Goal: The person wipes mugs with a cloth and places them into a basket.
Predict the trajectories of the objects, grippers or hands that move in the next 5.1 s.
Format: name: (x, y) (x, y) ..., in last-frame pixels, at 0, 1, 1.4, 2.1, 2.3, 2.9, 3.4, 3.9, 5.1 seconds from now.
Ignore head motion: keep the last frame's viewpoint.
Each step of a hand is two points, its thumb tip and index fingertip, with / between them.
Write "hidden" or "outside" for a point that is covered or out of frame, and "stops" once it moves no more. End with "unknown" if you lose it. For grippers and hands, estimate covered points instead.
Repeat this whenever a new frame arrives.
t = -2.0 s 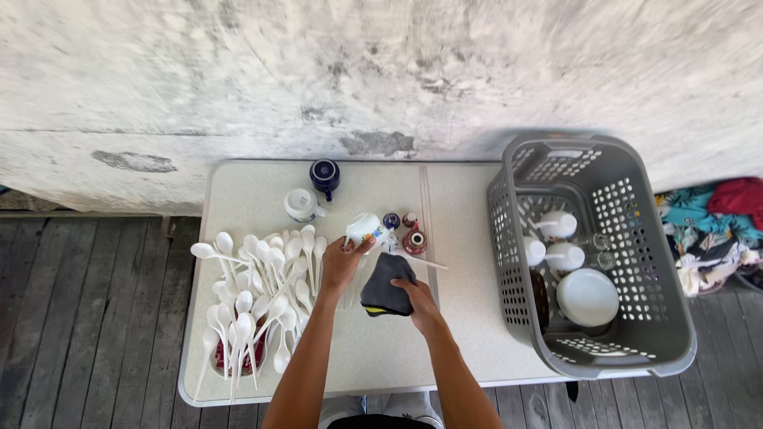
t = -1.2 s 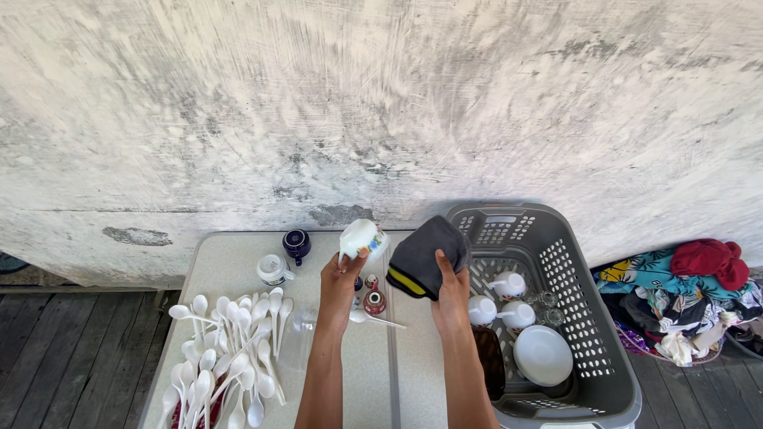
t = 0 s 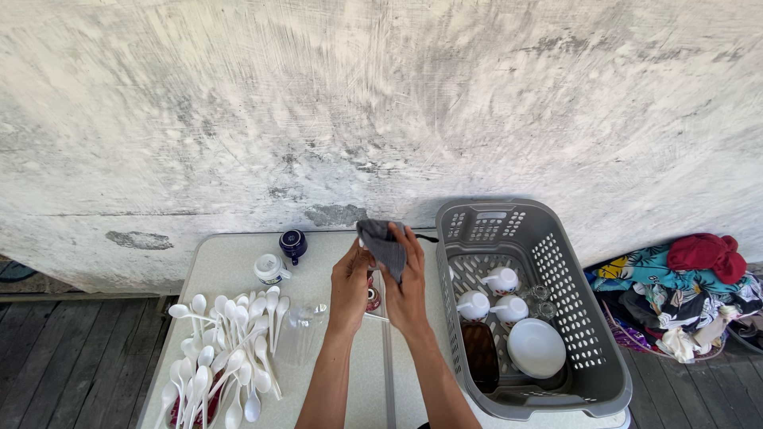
white floral mug: (373, 247) (374, 247) (372, 251) (373, 251) (372, 252) (383, 267) (382, 266) (382, 253) (384, 246)
dark grey and yellow cloth: (385, 247) (426, 246) (387, 249) (392, 272) (433, 265) (410, 262) (412, 260) (383, 267) (405, 251)
left hand: (366, 252)/(373, 239) (352, 242)/(352, 234) (361, 248)/(361, 239) (352, 246)/(352, 242) (342, 244)/(360, 255) (357, 249)/(374, 254) (353, 239)/(372, 246) (353, 235)/(368, 252) (390, 242)/(394, 235)
right hand: (382, 261)/(375, 243) (427, 250)/(419, 245) (379, 272)/(377, 246) (401, 285)/(384, 269) (440, 255)/(427, 255) (412, 250)/(392, 246) (419, 261)/(404, 252) (364, 286)/(366, 257) (412, 257)/(419, 229)

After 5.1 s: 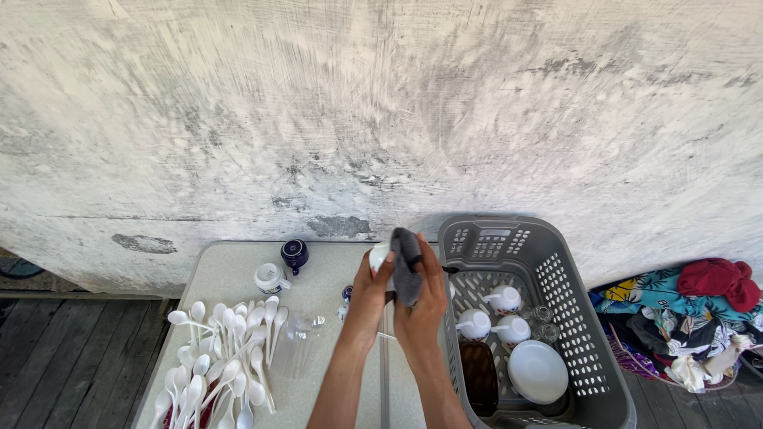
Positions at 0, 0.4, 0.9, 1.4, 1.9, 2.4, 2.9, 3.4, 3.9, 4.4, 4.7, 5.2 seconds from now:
white floral mug: (384, 260) (389, 276) (388, 283) (392, 285) (388, 281) (388, 276) (408, 282) (415, 284) (395, 277) (344, 291) (343, 304) (322, 299)
dark grey and yellow cloth: (405, 266) (420, 268) (414, 285) (420, 283) (425, 296) (396, 286) (421, 265) (433, 264) (426, 277) (352, 307) (388, 307) (351, 316)
left hand: (389, 257)/(395, 249) (398, 287)/(396, 261) (421, 313)/(401, 256) (415, 318)/(397, 255) (422, 315)/(398, 254) (415, 308)/(394, 251) (430, 311)/(412, 259) (437, 317)/(420, 262) (415, 304)/(398, 254) (369, 320)/(351, 268) (352, 335)/(351, 281) (335, 329)/(328, 276)
right hand: (412, 272)/(420, 244) (423, 286)/(422, 259) (409, 300)/(406, 246) (429, 287)/(407, 253) (446, 312)/(400, 289) (407, 295)/(388, 259) (427, 280)/(416, 244) (439, 277)/(427, 251) (429, 285)/(418, 272) (352, 318)/(361, 278) (387, 313)/(383, 312) (343, 329)/(362, 294)

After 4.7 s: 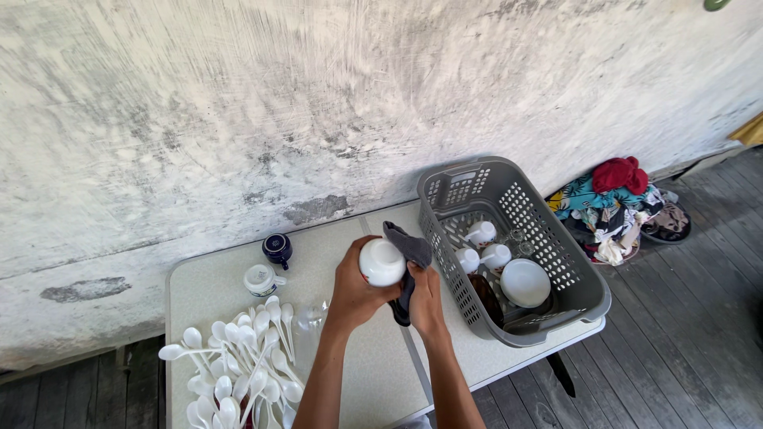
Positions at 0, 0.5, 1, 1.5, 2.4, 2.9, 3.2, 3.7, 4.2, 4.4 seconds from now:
white floral mug: (381, 262) (359, 265) (336, 262) (334, 268) (318, 260) (335, 253) (374, 247) (506, 263) (568, 271) (574, 275)
dark grey and yellow cloth: (410, 257) (390, 272) (349, 266) (337, 257) (359, 257) (361, 249) (388, 253) (523, 265) (593, 279) (596, 269)
left hand: (400, 286)/(381, 240) (382, 286)/(356, 242) (365, 278)/(336, 238) (362, 286)/(338, 246) (340, 278)/(314, 241) (355, 274)/(334, 236) (399, 261)/(378, 227) (520, 288)/(512, 242) (584, 295)/(571, 254) (597, 300)/(582, 260)
right hand: (414, 262)/(404, 265) (392, 283)/(390, 250) (353, 286)/(341, 257) (344, 269)/(341, 239) (375, 248)/(362, 249) (365, 245)/(352, 258) (383, 261)/(389, 228) (534, 267)/(517, 265) (602, 276)/(586, 253) (607, 271)/(592, 253)

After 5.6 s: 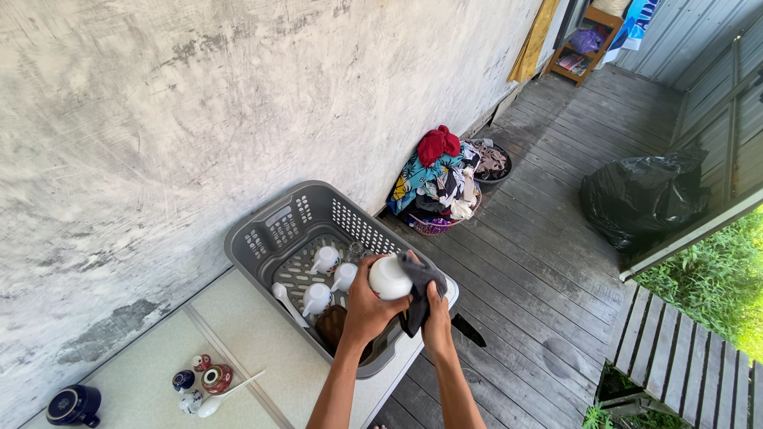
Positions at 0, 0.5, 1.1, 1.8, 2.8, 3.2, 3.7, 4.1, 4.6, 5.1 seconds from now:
white floral mug: (390, 276) (376, 296) (334, 305) (274, 332) outside outside (161, 383) (142, 381) (140, 395) (124, 406)
dark grey and yellow cloth: (422, 284) (384, 289) (361, 283) (303, 307) (62, 427) (148, 392) (201, 383) (175, 391) (177, 370) (175, 375)
left hand: (411, 297)/(390, 259) (401, 305)/(377, 270) (357, 327)/(334, 282) (298, 359)/(271, 310) outside/(84, 403) outside/(54, 417) (117, 396)/(155, 372) (127, 377)/(149, 366) (108, 399)/(156, 384) (72, 418)/(138, 400)
right hand: (431, 286)/(415, 266) (388, 292)/(382, 266) (368, 281)/(355, 273) (305, 298)/(294, 296) outside/(69, 391) (136, 383)/(145, 389) (188, 365)/(180, 361) (161, 396)/(181, 374) (163, 376)/(171, 377) (165, 371)/(169, 397)

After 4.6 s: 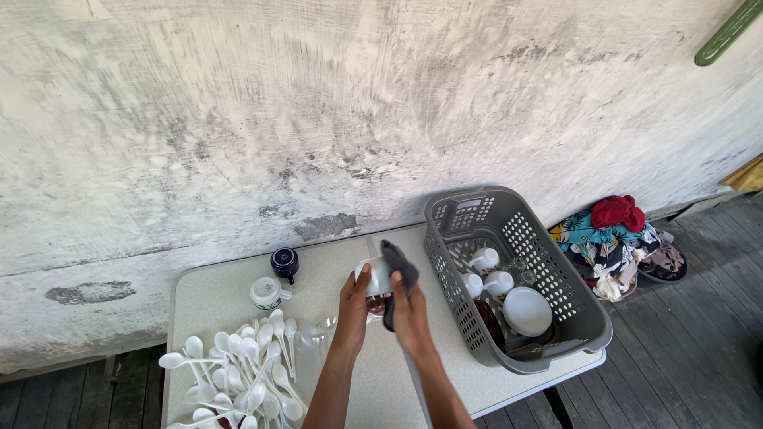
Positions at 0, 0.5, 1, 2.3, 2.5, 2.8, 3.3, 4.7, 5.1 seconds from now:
white floral mug: (376, 276) (369, 278) (366, 282) (361, 284) (352, 284) (353, 274) (368, 278) (355, 277) (354, 279)
dark grey and yellow cloth: (398, 274) (393, 277) (387, 285) (390, 279) (374, 284) (377, 296) (394, 281) (382, 281) (373, 281)
left hand: (364, 267)/(381, 275) (345, 267)/(372, 279) (341, 270)/(368, 279) (332, 271)/(366, 276) (337, 270)/(357, 267) (332, 265)/(342, 248) (347, 269)/(353, 249) (339, 269)/(334, 245) (350, 268)/(343, 241)
right hand: (399, 272)/(383, 278) (395, 270)/(376, 290) (395, 274)/(373, 282) (391, 277)/(369, 298) (379, 292)/(380, 264) (390, 285)/(371, 280) (397, 278)/(379, 275) (376, 281)/(369, 255) (365, 290)/(364, 258)

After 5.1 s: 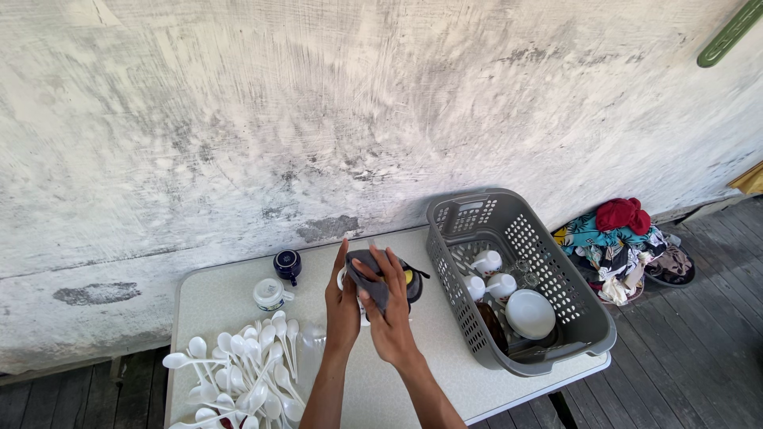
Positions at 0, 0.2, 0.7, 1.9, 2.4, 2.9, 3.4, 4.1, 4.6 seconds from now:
white floral mug: (355, 278) (366, 275) (363, 276) (394, 276) (392, 274) (401, 281) (392, 278) (373, 286) (366, 283)
dark grey and yellow cloth: (373, 280) (386, 290) (385, 290) (426, 287) (400, 273) (429, 281) (425, 285) (404, 281) (397, 295)
left hand: (351, 267)/(344, 241) (346, 268)/(344, 241) (343, 269)/(338, 241) (371, 273)/(392, 262) (379, 255)/(394, 254) (372, 263)/(403, 261) (366, 256)/(395, 256) (398, 300)/(356, 244) (393, 307)/(334, 224)
right hand: (365, 288)/(365, 257) (399, 274)/(388, 253) (392, 281)/(387, 255) (400, 284)/(424, 255) (402, 282)/(402, 246) (421, 291)/(414, 254) (422, 283)/(416, 256) (408, 271)/(393, 254) (390, 292)/(376, 269)

